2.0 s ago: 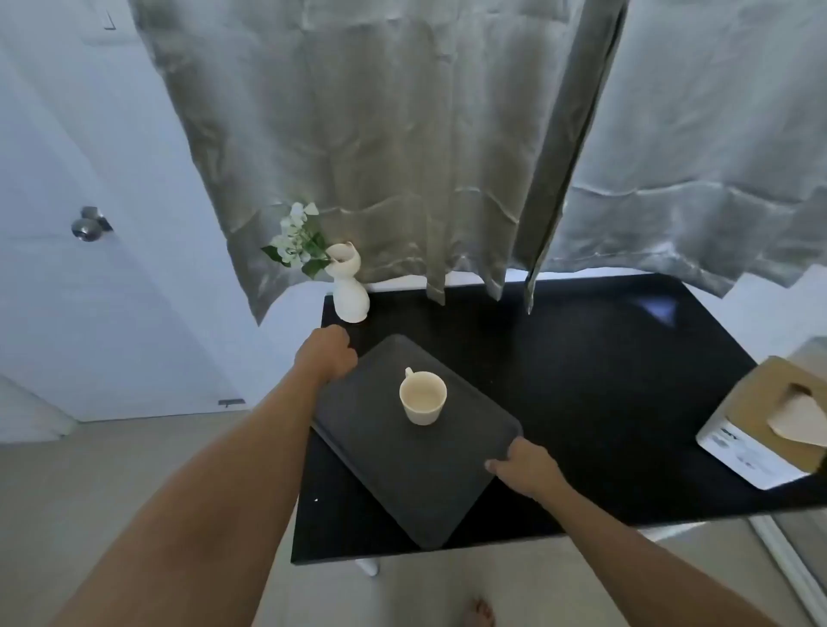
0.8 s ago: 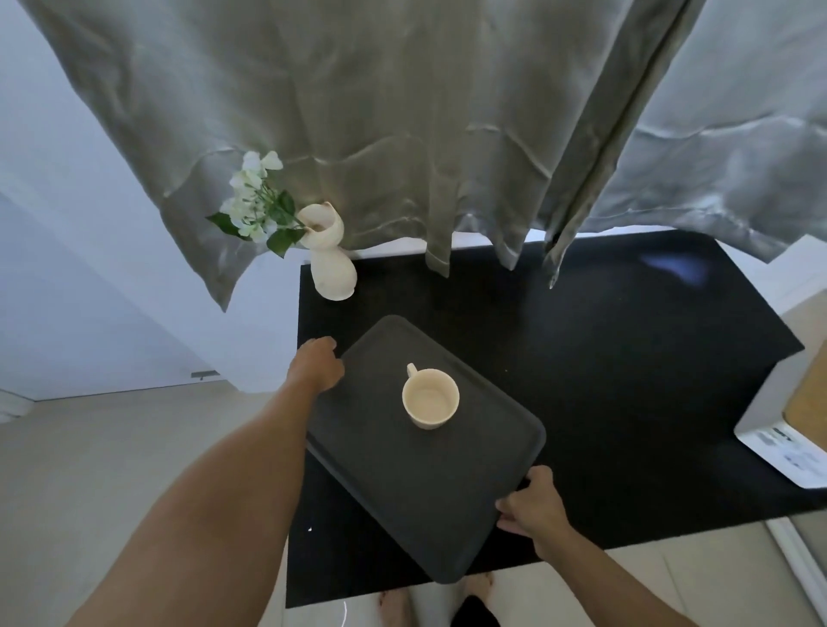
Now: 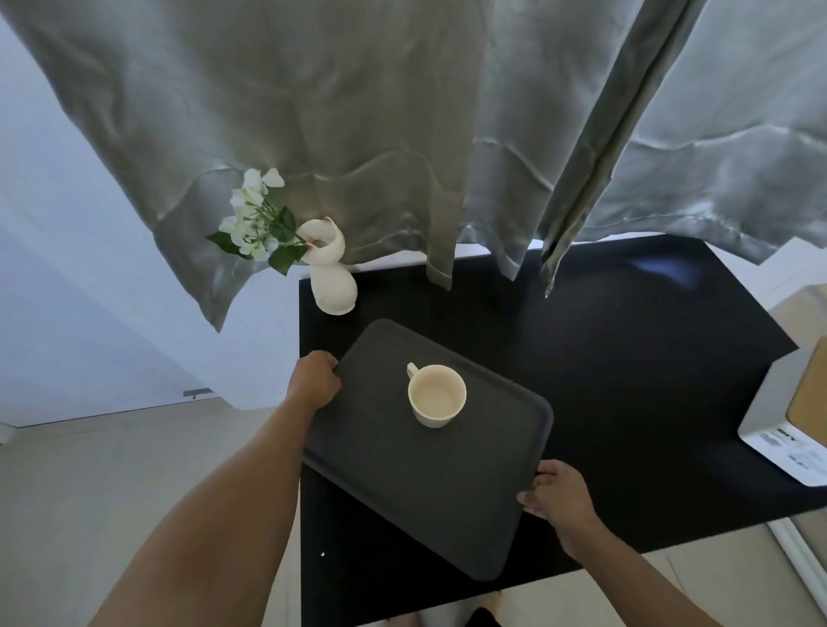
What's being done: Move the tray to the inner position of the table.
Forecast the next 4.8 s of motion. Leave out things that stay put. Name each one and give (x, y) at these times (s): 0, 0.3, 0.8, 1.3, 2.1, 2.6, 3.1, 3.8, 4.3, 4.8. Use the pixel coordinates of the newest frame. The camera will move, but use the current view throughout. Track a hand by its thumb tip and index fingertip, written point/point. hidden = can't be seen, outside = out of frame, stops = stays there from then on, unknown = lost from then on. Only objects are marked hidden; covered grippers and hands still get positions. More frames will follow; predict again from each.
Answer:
dark gray tray with cream cup: (429, 443) (437, 424) (462, 388) (475, 353) (470, 317) stops
left hand: (328, 380)/(341, 375) (327, 382)/(347, 373) (347, 379)/(362, 364) (381, 366)/(386, 345) (384, 331)/(393, 323) (386, 326)/(393, 318) (390, 320)/(392, 309) (397, 316)/(383, 305) (461, 319)/(433, 300) (588, 350)/(544, 329)
right hand: (522, 501)/(527, 471) (546, 467)/(547, 436) (578, 397)/(567, 374) (580, 343)/(558, 327) (555, 305)/(547, 290) (551, 297)/(546, 286) (554, 297)/(550, 286) (547, 296)/(547, 290) (585, 296)/(584, 273) (691, 314)/(694, 286)

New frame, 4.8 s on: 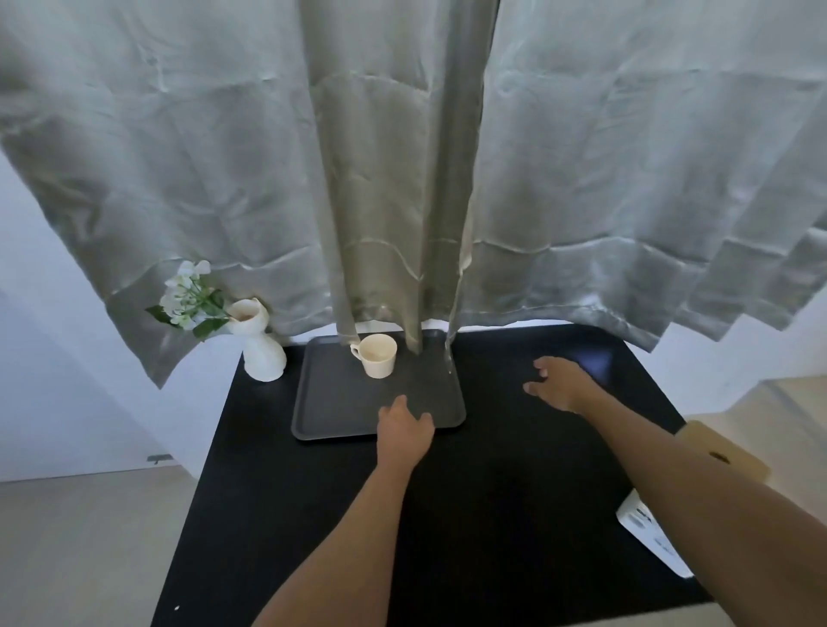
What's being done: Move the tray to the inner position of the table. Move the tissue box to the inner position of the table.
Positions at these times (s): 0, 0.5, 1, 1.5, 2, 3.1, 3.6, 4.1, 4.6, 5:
white tissue box with wooden lid: (698, 485) (698, 485) (654, 488) (645, 488) (634, 478) (521, 386) (502, 369) (492, 351) (491, 347) (486, 345)
left hand: (427, 412)/(401, 394) (538, 462)/(503, 435) (662, 512)/(611, 496) (683, 516)/(649, 506) (671, 507)/(670, 482) (495, 394)/(498, 363) (483, 366)/(487, 346) (466, 341)/(479, 319) (466, 333)/(477, 312) (459, 333)/(464, 314)
right hand: (525, 386)/(538, 362) (650, 399)/(664, 380) (746, 432)/(744, 421) (736, 437)/(717, 428) (732, 433)/(712, 424) (594, 377)/(588, 356) (565, 346)/(560, 331) (546, 328)/(544, 317) (541, 325)/(539, 311) (536, 323)/(536, 309)

